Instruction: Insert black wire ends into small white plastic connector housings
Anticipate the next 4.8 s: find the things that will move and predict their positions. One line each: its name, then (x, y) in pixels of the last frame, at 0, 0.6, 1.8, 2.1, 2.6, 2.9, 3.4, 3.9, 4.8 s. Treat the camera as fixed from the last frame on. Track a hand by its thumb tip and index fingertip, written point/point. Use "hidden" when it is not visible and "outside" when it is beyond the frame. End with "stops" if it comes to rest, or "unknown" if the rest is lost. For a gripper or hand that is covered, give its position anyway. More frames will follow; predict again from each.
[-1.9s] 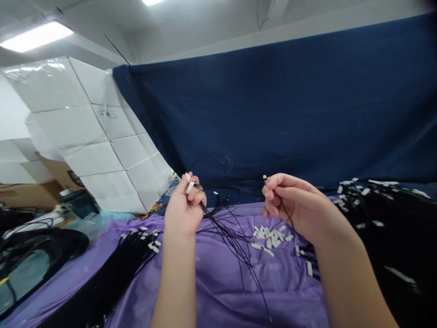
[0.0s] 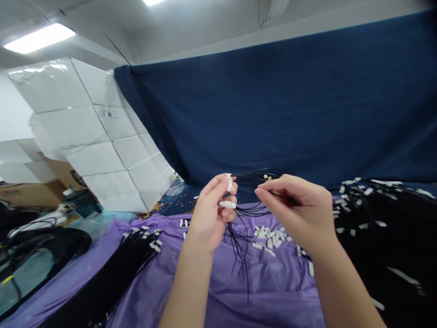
black wire bundle with white end connector: (236, 217) (233, 219) (247, 220) stops
small white connector housing: (229, 182) (234, 183) (242, 190) (242, 191) (244, 191) (244, 192) (243, 191) (245, 196) (244, 191)
left hand: (235, 176)/(233, 182) (238, 180)/(236, 184) (250, 183)/(243, 192) (249, 183)/(244, 194) (246, 184)/(244, 195) (247, 184)/(245, 195) (247, 185)/(243, 194) (252, 189)/(246, 197) (251, 186)/(243, 194)

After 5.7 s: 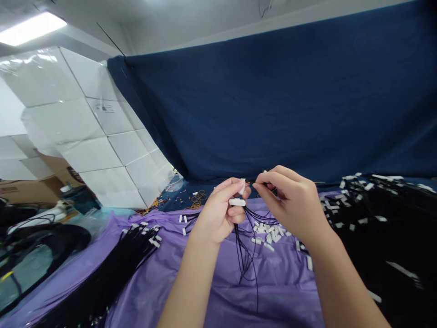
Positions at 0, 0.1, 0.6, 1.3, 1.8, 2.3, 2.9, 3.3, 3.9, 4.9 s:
black wire bundle with white end connector: (244, 217) (244, 217) (242, 217) (227, 220) (223, 217) (222, 217) (238, 213) (238, 213) (236, 214) (244, 223)
small white connector housing: (242, 187) (242, 187) (240, 187) (207, 173) (200, 173) (199, 173) (232, 179) (234, 180) (236, 178) (245, 185)
left hand: (251, 182)/(240, 191) (251, 181)/(240, 191) (247, 182)/(239, 191) (206, 171)/(209, 173) (199, 171)/(200, 171) (199, 170)/(201, 172) (237, 174)/(234, 183) (240, 175)/(235, 182) (242, 176)/(238, 181) (249, 182)/(245, 190)
right hand: (260, 185)/(257, 188) (260, 185)/(256, 188) (257, 184)/(256, 188) (254, 199)/(254, 208) (249, 211)/(257, 223) (294, 171)/(293, 167) (257, 190)/(255, 183) (258, 189)/(260, 199) (260, 191)/(266, 206) (258, 191)/(258, 198)

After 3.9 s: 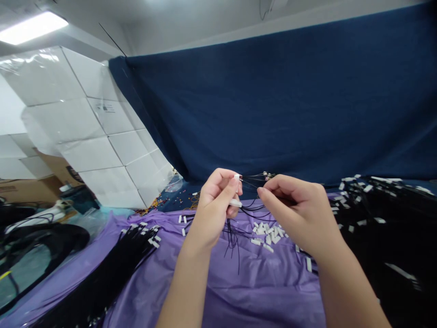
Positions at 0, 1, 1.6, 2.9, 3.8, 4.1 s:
black wire bundle with white end connector: (237, 214) (245, 224) (231, 216) (213, 212) (213, 217) (216, 216)
small white connector housing: (237, 179) (246, 186) (210, 175) (201, 174) (204, 177) (207, 176)
left hand: (243, 177)/(239, 182) (250, 183)/(246, 191) (213, 169)/(213, 172) (205, 167)/(202, 174) (206, 170)/(208, 176) (208, 171)/(210, 176)
right hand: (261, 192)/(266, 207) (259, 192)/(259, 199) (241, 210)/(247, 214) (221, 228)/(223, 233) (223, 225)/(233, 235) (221, 217)/(222, 223)

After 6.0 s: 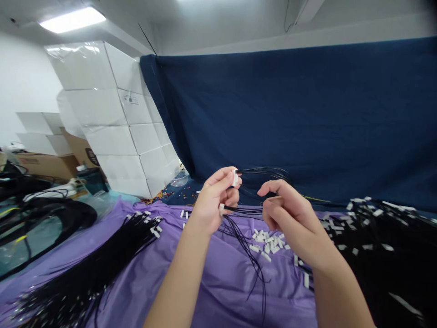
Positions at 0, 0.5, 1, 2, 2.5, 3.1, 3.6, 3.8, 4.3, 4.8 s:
black wire bundle with white end connector: (236, 213) (235, 214) (235, 216) (242, 218) (237, 214) (242, 208) (242, 205) (242, 204) (249, 205) (264, 198)
small white connector housing: (235, 179) (235, 179) (240, 183) (251, 185) (230, 174) (229, 173) (232, 175) (232, 174) (239, 175) (250, 176)
left hand: (237, 171)/(236, 173) (238, 173)/(237, 174) (244, 178)/(243, 183) (255, 181)/(253, 185) (233, 168)/(230, 172) (232, 167)/(229, 173) (236, 168)/(232, 174) (236, 168)/(232, 175) (243, 171)/(240, 177) (253, 180)/(251, 176)
right hand: (265, 203)/(259, 198) (266, 201)/(260, 198) (265, 205)/(260, 204) (259, 197)/(256, 202) (263, 216)/(261, 219) (249, 220)/(246, 225) (246, 221)/(246, 226) (244, 222)/(246, 227) (245, 225)/(246, 232) (251, 220)/(247, 224)

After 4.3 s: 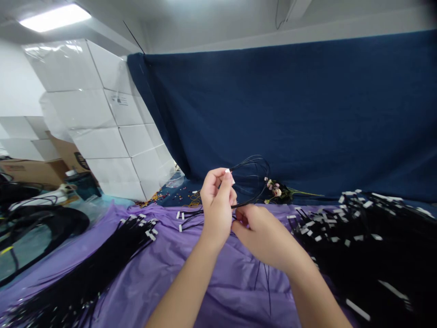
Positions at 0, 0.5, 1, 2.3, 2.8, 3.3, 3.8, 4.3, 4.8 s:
black wire bundle with white end connector: (240, 204) (255, 197) (253, 199) (237, 192) (241, 206) (236, 209) (234, 211) (231, 215) (232, 219)
small white connector housing: (229, 175) (239, 175) (240, 174) (206, 165) (225, 174) (226, 175) (226, 176) (229, 180) (233, 185)
left hand: (232, 170)/(230, 177) (242, 179)/(241, 175) (242, 179)/(241, 174) (208, 162)/(203, 163) (224, 169)/(224, 172) (225, 170)/(226, 173) (226, 169)/(227, 174) (233, 172)/(232, 178) (237, 178)/(234, 186)
right hand: (237, 224)/(238, 231) (243, 219)/(239, 223) (246, 225)/(243, 229) (314, 163)/(306, 160) (251, 200)/(245, 190) (252, 196)/(248, 198) (253, 195)/(248, 195) (259, 195)/(250, 193) (248, 196)/(250, 192)

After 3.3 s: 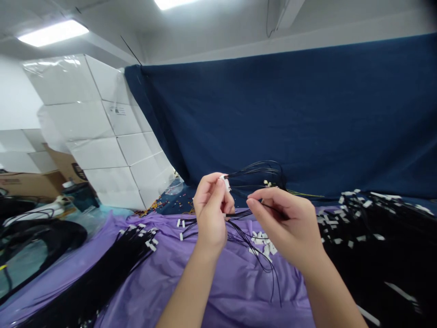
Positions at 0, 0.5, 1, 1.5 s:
black wire bundle with white end connector: (238, 217) (235, 218) (233, 223) (233, 227)
small white connector housing: (226, 182) (226, 183) (229, 187) (233, 192)
left hand: (224, 178)/(226, 181) (226, 177)/(227, 181) (232, 179)/(231, 185) (237, 185)/(234, 193)

